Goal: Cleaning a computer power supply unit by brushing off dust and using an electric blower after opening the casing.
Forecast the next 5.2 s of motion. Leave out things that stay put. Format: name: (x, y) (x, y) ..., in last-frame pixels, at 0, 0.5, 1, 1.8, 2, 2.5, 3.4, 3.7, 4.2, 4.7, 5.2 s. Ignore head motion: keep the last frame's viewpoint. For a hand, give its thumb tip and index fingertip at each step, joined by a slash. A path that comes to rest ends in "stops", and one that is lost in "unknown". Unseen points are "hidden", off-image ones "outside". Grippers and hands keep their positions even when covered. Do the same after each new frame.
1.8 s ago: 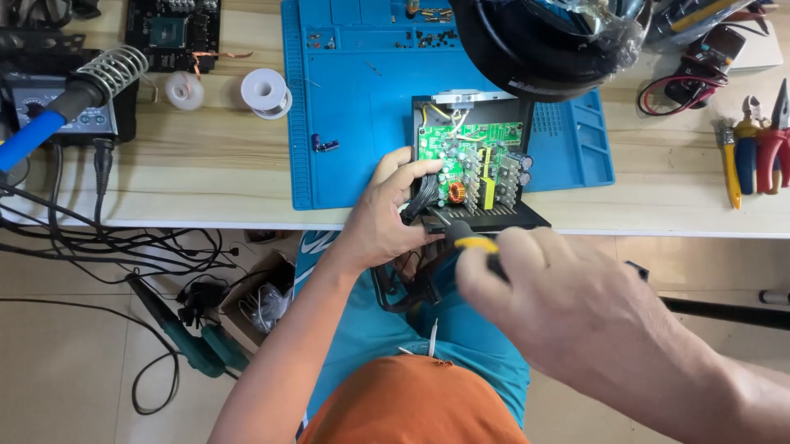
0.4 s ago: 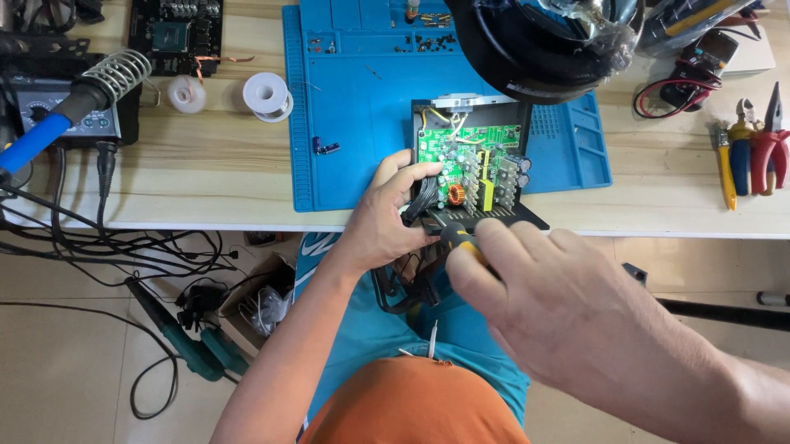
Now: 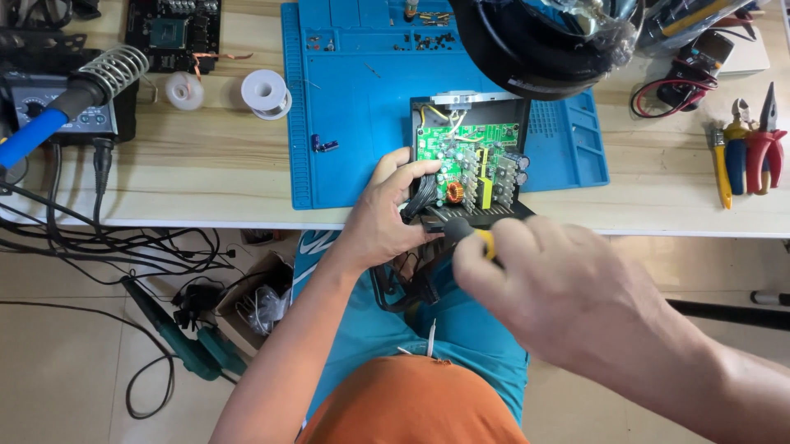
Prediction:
black and yellow screwdriver: (473, 238) (465, 230) (464, 230) (450, 243) (453, 247) (606, 256) (623, 156) (620, 157) (623, 154) (605, 121) (602, 108)
left hand: (452, 228)/(443, 166) (452, 228)/(444, 166) (452, 228)/(443, 166) (453, 223)/(442, 165) (452, 222)/(442, 164) (441, 216)/(441, 168) (444, 217)/(439, 158) (444, 218)/(436, 160) (443, 218)/(436, 160) (444, 213)/(422, 183) (440, 218)/(422, 185)
right hand: (515, 259)/(486, 247) (487, 294)/(500, 244) (546, 250)/(495, 242) (458, 280)/(480, 252) (456, 273)/(489, 265) (613, 294)/(641, 227) (637, 175)/(667, 138) (635, 179)/(662, 146) (631, 166)/(674, 140) (603, 130)/(681, 106) (634, 124)/(625, 78)

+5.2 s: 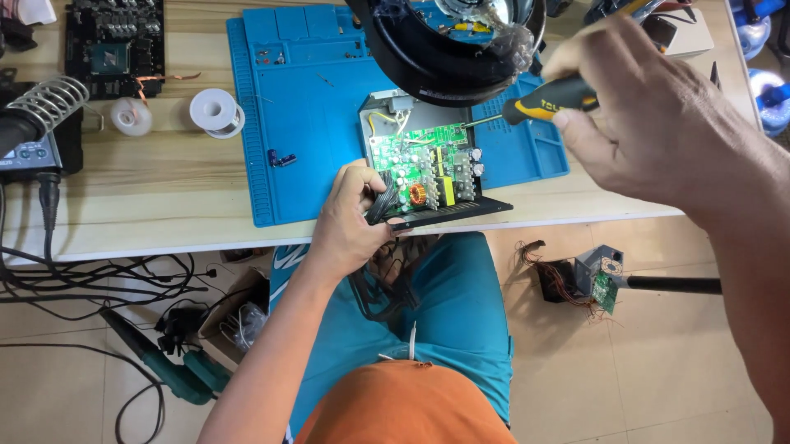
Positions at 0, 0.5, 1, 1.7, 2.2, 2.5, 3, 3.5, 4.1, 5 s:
black and yellow screwdriver: (543, 102) (535, 107) (524, 88) (551, 55) (543, 59) (532, 75) (498, 100) (455, 124) (435, 128) (409, 104)
left hand: (405, 221)/(383, 191) (404, 222)/(381, 192) (408, 214)/(378, 183) (410, 213)/(378, 184) (411, 214)/(376, 179) (415, 215)/(360, 139) (419, 217)/(365, 135) stops
right hand: (575, 116)/(561, 71) (552, 84)/(603, 76) (552, 84)/(554, 53) (550, 66)/(565, 37) (539, 57)/(561, 25) (540, 56)/(563, 36) (501, 104)/(542, 58) (452, 137)/(508, 118) (421, 143)/(499, 147) (387, 109)/(429, 130)

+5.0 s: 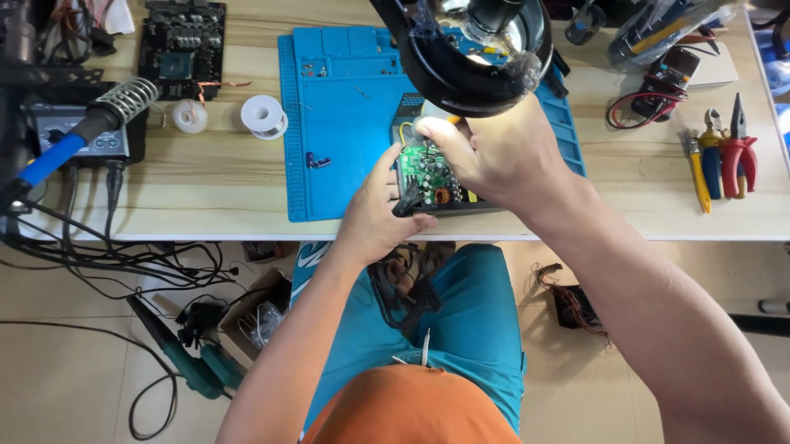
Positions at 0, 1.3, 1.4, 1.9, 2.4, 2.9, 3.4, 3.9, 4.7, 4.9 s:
black and yellow screwdriver: (444, 116) (622, 179) stops
open power supply unit with green circuit board: (442, 166) (466, 172) (463, 168) (455, 166) (453, 165) (451, 170) (453, 170) (453, 172) (458, 178) (457, 165)
black power supply cable bundle: (388, 286) (407, 290) (403, 290) (404, 295) (406, 296) (394, 290) (395, 303) (395, 304) (399, 309) (395, 302)
left hand: (442, 217)/(401, 145) (444, 234)/(398, 152) (443, 234)/(390, 152) (426, 231)/(409, 185) (404, 247)/(388, 219) (394, 289)/(378, 251) (394, 292)/(407, 272) (391, 272)/(399, 254) (390, 252)/(407, 259) (384, 243)/(402, 236)
right hand: (424, 119)/(461, 139) (620, 221)/(613, 208) (620, 226)/(618, 214) (485, 234)/(516, 205) (471, 206)/(490, 190) (473, 197)/(489, 186) (475, 198)/(491, 187) (475, 201)/(492, 186) (475, 220)/(488, 185) (470, 252)/(479, 237)

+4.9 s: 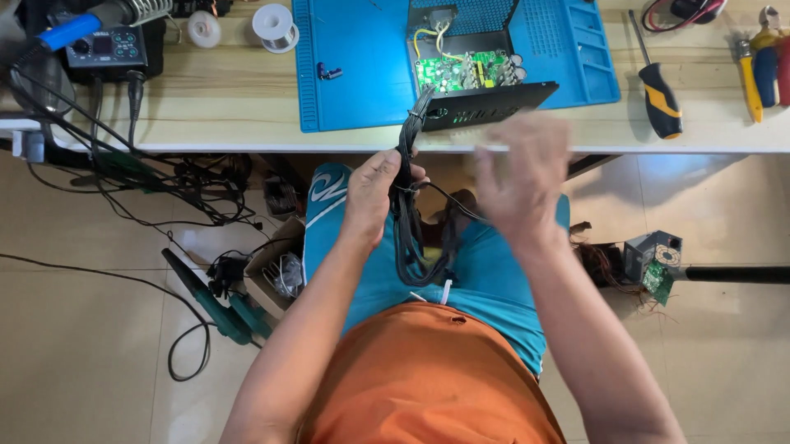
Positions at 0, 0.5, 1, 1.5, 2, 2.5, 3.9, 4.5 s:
open power supply unit with green circuit board: (469, 65) (466, 69) (464, 69) (464, 72) (464, 71) (466, 71) (477, 80) (473, 79)
black power supply cable bundle: (407, 218) (415, 220) (412, 220) (418, 226) (419, 225) (434, 223) (496, 239) (482, 240)
left hand: (395, 155)/(413, 152) (398, 158)/(403, 150) (393, 159)/(403, 167) (413, 169)/(411, 162) (420, 177)/(410, 162) (422, 185)/(413, 154) (435, 155)/(435, 151) (470, 213)/(448, 192)
right hand: (481, 146)/(490, 127) (419, 168)/(420, 161) (421, 167)/(424, 162) (428, 166)/(431, 158) (433, 171)/(426, 168) (440, 168)/(426, 177) (463, 198)/(470, 205) (469, 179)/(463, 194)

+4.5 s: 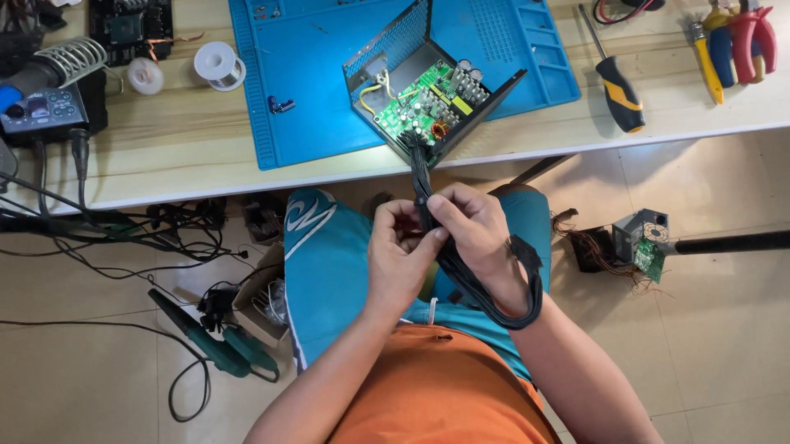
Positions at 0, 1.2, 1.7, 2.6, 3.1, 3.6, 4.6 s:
open power supply unit with green circuit board: (423, 95) (421, 77) (420, 75) (416, 78) (423, 86) stops
black power supply cable bundle: (454, 257) (398, 243) (414, 241) (418, 240) (422, 227) (448, 218) (430, 224)
left hand: (439, 230)/(416, 210) (397, 191)/(386, 172) (411, 187)/(401, 165) (414, 189)/(395, 170) (399, 181)/(399, 168) (416, 183)/(422, 117) (410, 171)/(418, 124)
right hand: (433, 198)/(429, 213) (398, 176)/(416, 127) (412, 157)/(407, 115) (415, 163)/(419, 122) (444, 188)/(455, 171) (418, 187)/(436, 166) (421, 173)/(413, 182)

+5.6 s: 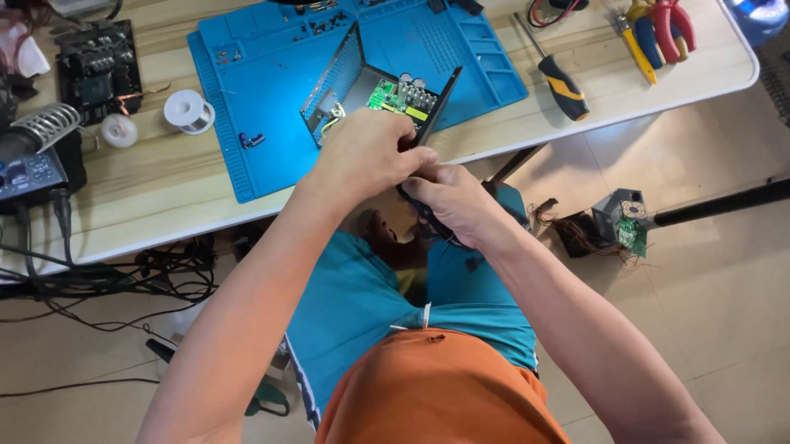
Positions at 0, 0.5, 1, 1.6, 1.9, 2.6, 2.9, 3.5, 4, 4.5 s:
black power supply cable bundle: (434, 216) (481, 204) (446, 211) (433, 218) (439, 224) (454, 185) (445, 190) (443, 187) (442, 184) (438, 190)
left hand: (431, 158)/(406, 155) (408, 146)/(387, 156) (416, 147)/(397, 156) (421, 148)/(404, 159) (413, 144)/(397, 157) (425, 158)/(404, 171) (422, 154)/(406, 164) (431, 155)/(415, 165) (434, 153)/(420, 158) (420, 166)/(416, 150)
right hand: (400, 179)/(402, 191) (413, 175)/(408, 189) (409, 188)/(414, 192) (409, 180)/(406, 183) (410, 176)/(408, 185) (430, 180)/(432, 169) (422, 203)/(444, 166) (416, 186)/(426, 170) (414, 183)/(423, 169) (419, 177)/(426, 170)

